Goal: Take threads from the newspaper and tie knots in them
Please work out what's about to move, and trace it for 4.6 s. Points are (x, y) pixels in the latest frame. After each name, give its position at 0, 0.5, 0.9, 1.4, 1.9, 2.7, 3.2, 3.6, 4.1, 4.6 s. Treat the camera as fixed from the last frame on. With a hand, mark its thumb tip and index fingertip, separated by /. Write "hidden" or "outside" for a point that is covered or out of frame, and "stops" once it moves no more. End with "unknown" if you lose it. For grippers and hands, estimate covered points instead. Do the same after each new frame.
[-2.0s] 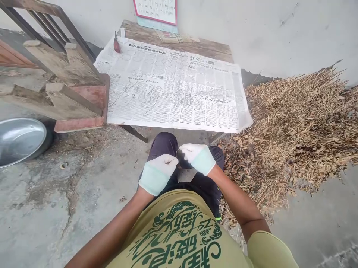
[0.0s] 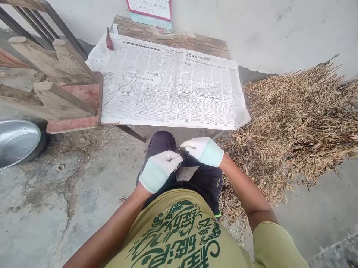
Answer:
thin pale thread: (180, 149) (181, 148) (182, 148) (181, 146) (181, 148) (181, 152) (180, 158) (181, 154) (182, 152) (180, 150)
left hand: (180, 159)/(180, 164) (180, 156)/(179, 161) (179, 156)/(179, 161) (178, 152)/(181, 157) (171, 149)/(176, 147) (181, 158)/(180, 162) (183, 162)/(180, 166) (184, 157)/(182, 162) (178, 150)/(182, 159) (175, 146)/(171, 169)
right hand: (187, 147)/(180, 147) (193, 147)/(183, 141) (188, 154)/(185, 157) (188, 153)/(185, 157) (188, 153)/(186, 156) (183, 152)/(181, 146) (181, 155)/(185, 158) (184, 149)/(182, 152) (187, 146)/(184, 148) (184, 146)/(185, 147)

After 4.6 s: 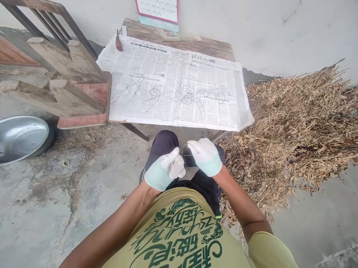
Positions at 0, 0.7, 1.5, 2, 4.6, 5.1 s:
thin pale thread: (184, 149) (186, 148) (186, 139) (220, 105) hidden hidden
left hand: (180, 145)/(175, 168) (179, 150)/(182, 154) (180, 145)/(182, 147) (172, 144)/(175, 148) (166, 144)/(167, 149) (169, 142)/(170, 145)
right hand: (188, 145)/(188, 147) (191, 143)/(188, 145) (195, 143)/(190, 145) (223, 106)/(220, 111) (230, 83)/(233, 88) (233, 88)/(236, 93)

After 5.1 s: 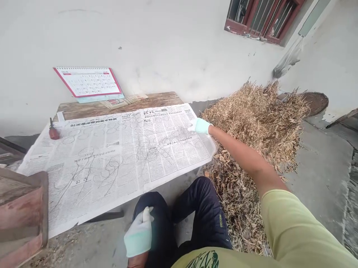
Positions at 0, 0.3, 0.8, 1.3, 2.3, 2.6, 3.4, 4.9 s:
thin pale thread: hidden hidden (184, 162) (168, 200) (169, 232) (166, 236) (165, 221) (165, 233)
left hand: (147, 209)/(152, 210) (148, 207)/(153, 209) (165, 190)/(168, 184) (159, 197)/(165, 195) (164, 210)/(167, 216) (161, 215)/(164, 221) (169, 217)/(170, 216) (161, 231)/(162, 245)

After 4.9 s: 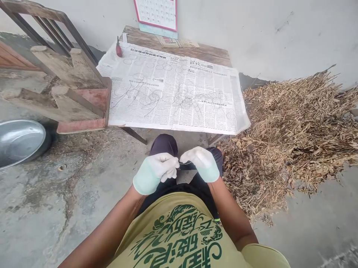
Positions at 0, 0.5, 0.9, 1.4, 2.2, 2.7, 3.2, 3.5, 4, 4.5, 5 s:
thin pale thread: (182, 163) (183, 161) (183, 158) (184, 155) (185, 160) (186, 162) (183, 163) (182, 159) (183, 161) (175, 145) (175, 139)
left hand: (178, 160)/(176, 169) (179, 161)/(177, 172) (179, 152)/(181, 157) (183, 150)/(184, 150) (182, 157)/(183, 161) (182, 159)/(183, 164) (180, 156)/(180, 162) (178, 154)/(178, 158) (183, 163)/(179, 173) (172, 148)/(183, 149) (178, 148)/(181, 150)
right hand: (194, 151)/(188, 157) (191, 152)/(186, 149) (195, 147)/(190, 146) (193, 147)/(189, 144) (191, 152)/(186, 148) (190, 154)/(185, 151) (191, 152)/(187, 149) (195, 150)/(187, 151) (190, 155)/(185, 162) (196, 150)/(189, 152) (193, 146)/(186, 149)

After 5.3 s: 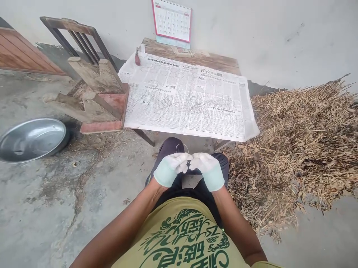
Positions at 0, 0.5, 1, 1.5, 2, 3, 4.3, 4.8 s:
thin pale thread: (182, 145) (180, 147) (181, 148) (183, 152) (182, 154) (179, 150) (188, 157) (190, 160)
left hand: (187, 153)/(190, 159) (188, 153)/(187, 162) (187, 155)/(186, 164) (189, 158)/(187, 167) (189, 159)/(187, 169) (186, 155)/(184, 163) (186, 163)/(188, 149) (188, 165)/(189, 160)
right hand: (200, 154)/(193, 155) (197, 157)/(192, 157) (196, 158)/(192, 157) (196, 159)/(191, 158) (196, 161)/(190, 156) (197, 159)/(190, 164) (202, 156)/(196, 157) (202, 157)/(195, 158)

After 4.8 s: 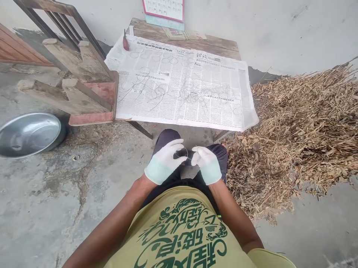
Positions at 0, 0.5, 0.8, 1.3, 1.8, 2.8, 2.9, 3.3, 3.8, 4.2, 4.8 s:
left hand: (184, 157)/(185, 151) (185, 158)/(186, 146) (185, 160)/(186, 146) (181, 148)/(180, 146) (180, 147)/(184, 151) (183, 149)/(185, 154) (183, 149)/(185, 154) (185, 150)/(185, 155) (183, 147)/(186, 151) (184, 146)/(188, 151) (182, 144)/(193, 153)

